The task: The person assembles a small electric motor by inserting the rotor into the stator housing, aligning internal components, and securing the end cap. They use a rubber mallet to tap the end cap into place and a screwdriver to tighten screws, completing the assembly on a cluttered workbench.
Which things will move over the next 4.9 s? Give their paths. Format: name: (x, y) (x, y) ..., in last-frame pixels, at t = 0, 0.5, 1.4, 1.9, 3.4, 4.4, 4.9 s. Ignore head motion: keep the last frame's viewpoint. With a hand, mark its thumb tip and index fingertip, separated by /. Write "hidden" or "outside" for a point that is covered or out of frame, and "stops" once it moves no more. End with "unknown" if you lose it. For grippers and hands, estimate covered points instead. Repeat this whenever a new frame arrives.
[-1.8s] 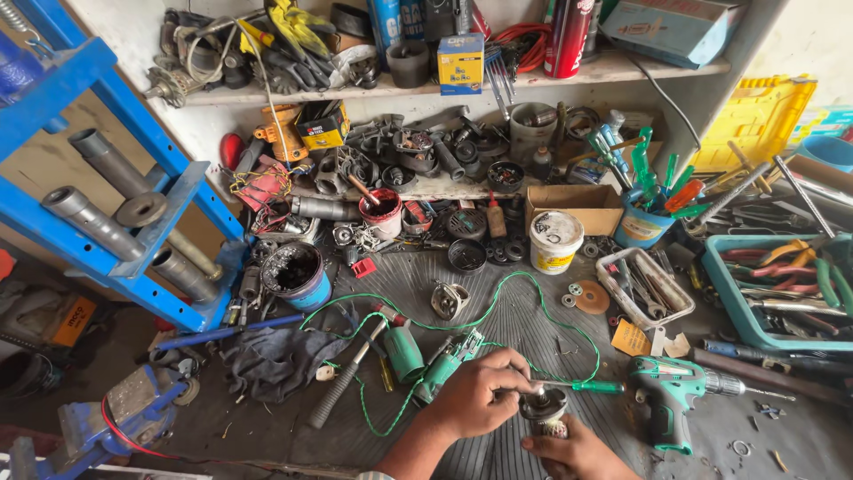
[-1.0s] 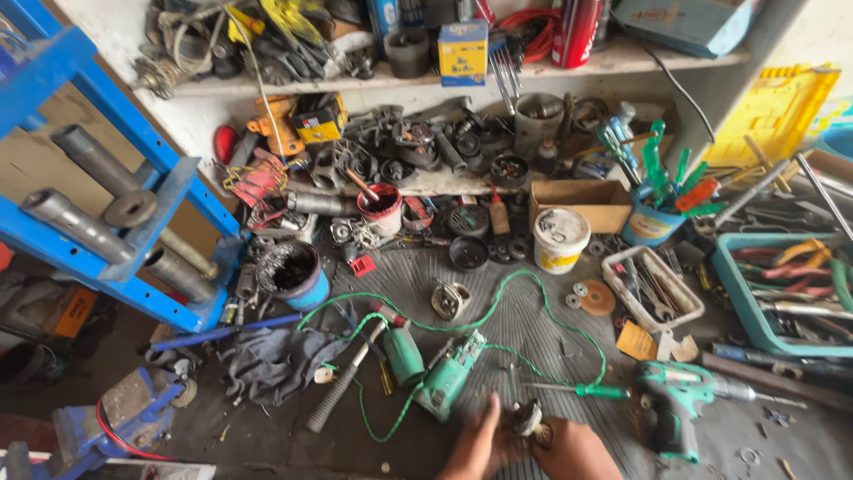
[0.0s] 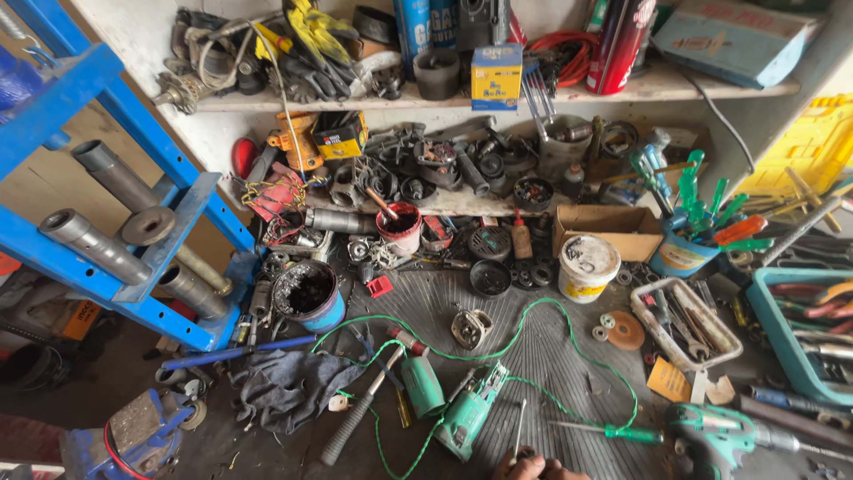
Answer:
motor rotor with black end plate: (530, 464) (545, 452) outside outside outside outside outside
small steel wrench: (520, 427) (520, 427) outside (607, 449) stops
left hand: (549, 436)/(551, 429) (550, 427)/(548, 415) (587, 475)/(630, 462) outside/(645, 450) outside outside (655, 475)/(667, 469)
right hand: (515, 471)/(523, 457) outside outside outside/(623, 469) outside outside outside

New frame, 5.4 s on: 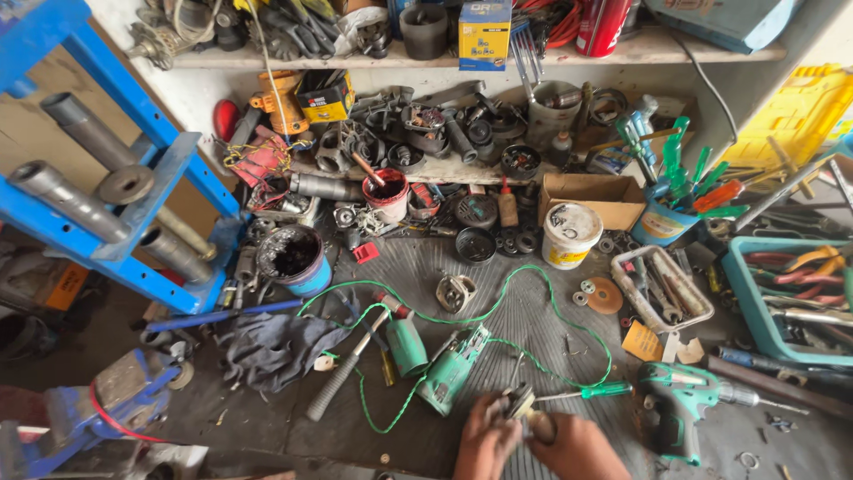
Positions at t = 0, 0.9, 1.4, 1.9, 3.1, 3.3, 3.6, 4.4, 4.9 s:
motor rotor with black end plate: (529, 413) (508, 399) (491, 396) (516, 395) (556, 419) (515, 433) (429, 435) (562, 431) (568, 412)
green motor housing: (453, 368) (453, 368) (453, 368) (453, 368) (453, 368) (453, 368) (472, 387) (558, 442) (557, 446)
left hand: (516, 406)/(520, 378) (510, 367)/(539, 381) (488, 360)/(514, 373) (513, 381)/(519, 363) (581, 471)/(526, 353) (538, 469)/(476, 369) (456, 460)/(378, 381) outside/(515, 349) (581, 451)/(532, 345)
right hand: (525, 434)/(540, 398) (498, 429)/(517, 391) (487, 420)/(506, 409) (506, 430)/(500, 414) outside/(571, 381) (516, 471)/(514, 403) (470, 422)/(444, 397) (563, 476)/(551, 399) (560, 458)/(554, 388)

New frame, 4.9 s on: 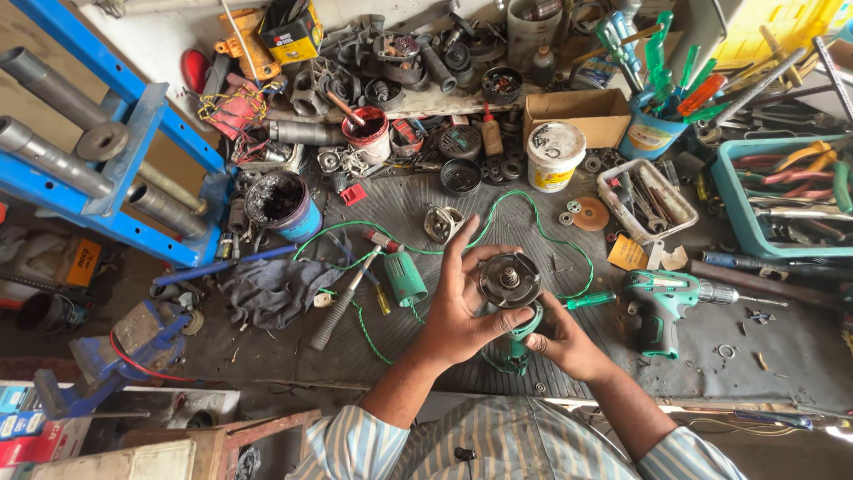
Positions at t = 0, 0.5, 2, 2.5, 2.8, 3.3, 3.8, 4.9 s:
motor rotor with black end plate: (509, 280) (510, 304) (537, 286) (521, 283) (535, 262) (538, 238) (542, 270) (543, 295)
green motor housing: (520, 333) (522, 334) (540, 335) (534, 333) (539, 314) (538, 294) (534, 324) (534, 342)
left hand: (521, 314)/(473, 219) (539, 336)/(487, 249) (550, 319)/(551, 265) (544, 327)/(531, 265) (526, 292)/(531, 252) (529, 252)/(530, 218) (547, 265)/(557, 252) (547, 299)/(559, 280)
right hand: (515, 337)/(514, 277) (499, 357)/(527, 281) (572, 298)/(511, 298) (559, 274)/(511, 283) (559, 253)/(509, 263) (568, 221)/(518, 245) (562, 253)/(512, 283) (561, 271)/(513, 305)

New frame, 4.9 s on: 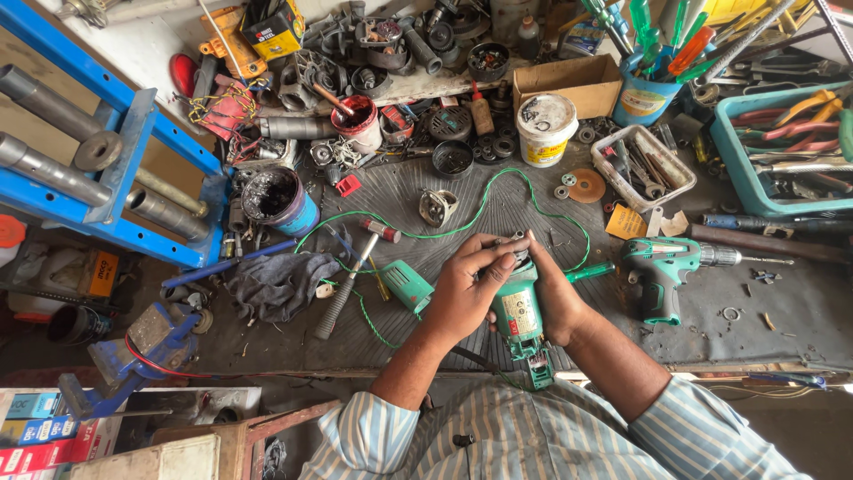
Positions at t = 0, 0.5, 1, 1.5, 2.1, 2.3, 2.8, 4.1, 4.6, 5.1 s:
motor rotor with black end plate: (510, 257) (507, 260) (510, 256) (506, 260) (507, 265) (509, 264) (510, 263) (501, 269) (475, 259) (481, 256)
green motor housing: (520, 311) (517, 316) (521, 308) (519, 308) (520, 315) (523, 316) (525, 316) (516, 317) (499, 309) (502, 302)
left hand: (513, 260)/(527, 241) (512, 256)/(521, 245) (511, 280)/(509, 241) (503, 287)/(490, 254) (504, 291)/(490, 263) (508, 304)/(495, 263) (506, 302)/(496, 257) (498, 290)/(487, 268) (486, 251)/(489, 231) (476, 244)/(486, 243)
right hand: (533, 234)/(489, 272) (536, 237)/(486, 275) (534, 233)/(491, 269) (527, 235)/(491, 273) (526, 241)/(486, 277) (536, 238)/(490, 270) (534, 239)/(489, 270) (515, 250)/(487, 285) (505, 242)/(469, 282) (484, 276)/(472, 269)

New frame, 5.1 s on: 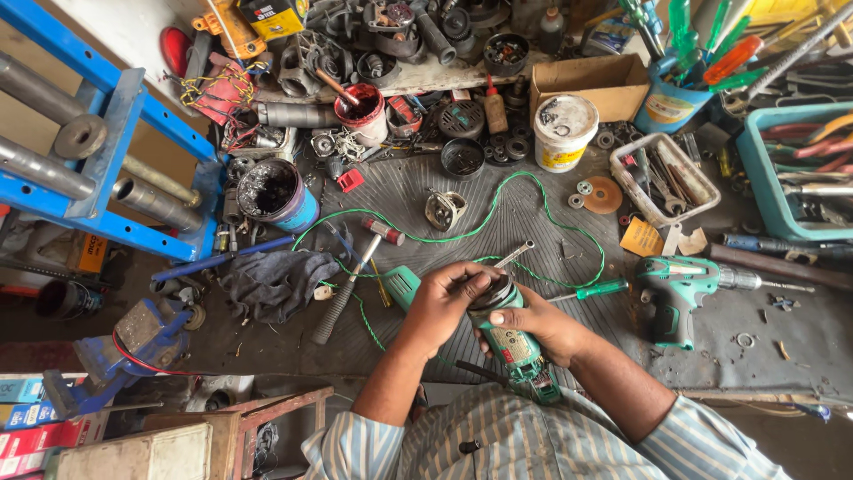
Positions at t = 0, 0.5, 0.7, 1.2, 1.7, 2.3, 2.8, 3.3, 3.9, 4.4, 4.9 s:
motor rotor with black end plate: (490, 291) (480, 282) (478, 281) (473, 285) (467, 279) (464, 284) (413, 268) (429, 302) (463, 324) (464, 336) (459, 338)
green motor housing: (510, 341) (504, 332) (502, 332) (500, 345) (502, 341) (501, 345) (514, 326) (500, 299) stops
left hand: (486, 279)/(497, 276) (476, 268)/(485, 270) (475, 268)/(483, 270) (499, 289)/(483, 278) (489, 274)/(483, 271) (487, 283)/(480, 280) (388, 230)/(394, 241) (386, 262)/(415, 279) (409, 296)/(427, 296) (406, 316)/(425, 309) (398, 310)/(424, 309)
right hand: (494, 316)/(479, 299) (476, 314)/(470, 281) (474, 315)/(471, 276) (467, 331)/(463, 309) (467, 322)/(464, 298) (464, 330)/(460, 293) (490, 306)/(480, 283) (488, 315)/(490, 260) (519, 348)/(519, 320) (521, 354)/(524, 330) (505, 365)/(510, 328)

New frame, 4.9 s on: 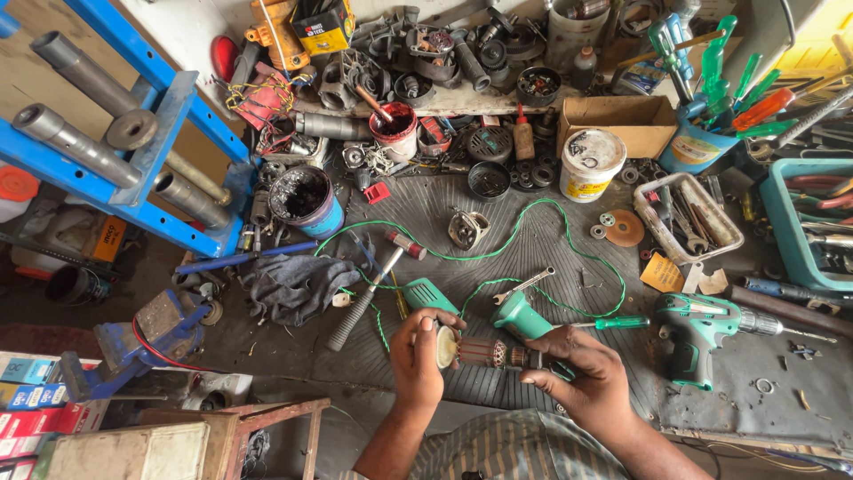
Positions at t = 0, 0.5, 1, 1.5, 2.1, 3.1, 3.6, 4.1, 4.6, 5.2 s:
motor rotor with black end plate: (482, 352) (492, 357) (507, 370) (517, 374) (605, 353) (575, 352) (578, 357) (576, 358) (576, 360) (568, 368)
left hand: (426, 319)/(450, 321) (452, 326)/(482, 338) (475, 338)/(503, 352) (479, 341)/(515, 348) (315, 247)/(287, 205) (522, 369)/(544, 312) (523, 364)/(567, 328) (529, 365)/(574, 329) (528, 373)/(570, 333) (521, 363)/(557, 334)
right hand: (526, 382)/(533, 346) (531, 376)/(527, 341) (528, 386)/(526, 359) (508, 401)/(499, 339) (587, 352)/(573, 347) (560, 369)/(562, 353) (561, 369)/(570, 343) (558, 371)/(568, 343) (559, 374)/(569, 346) (557, 384)/(565, 350)

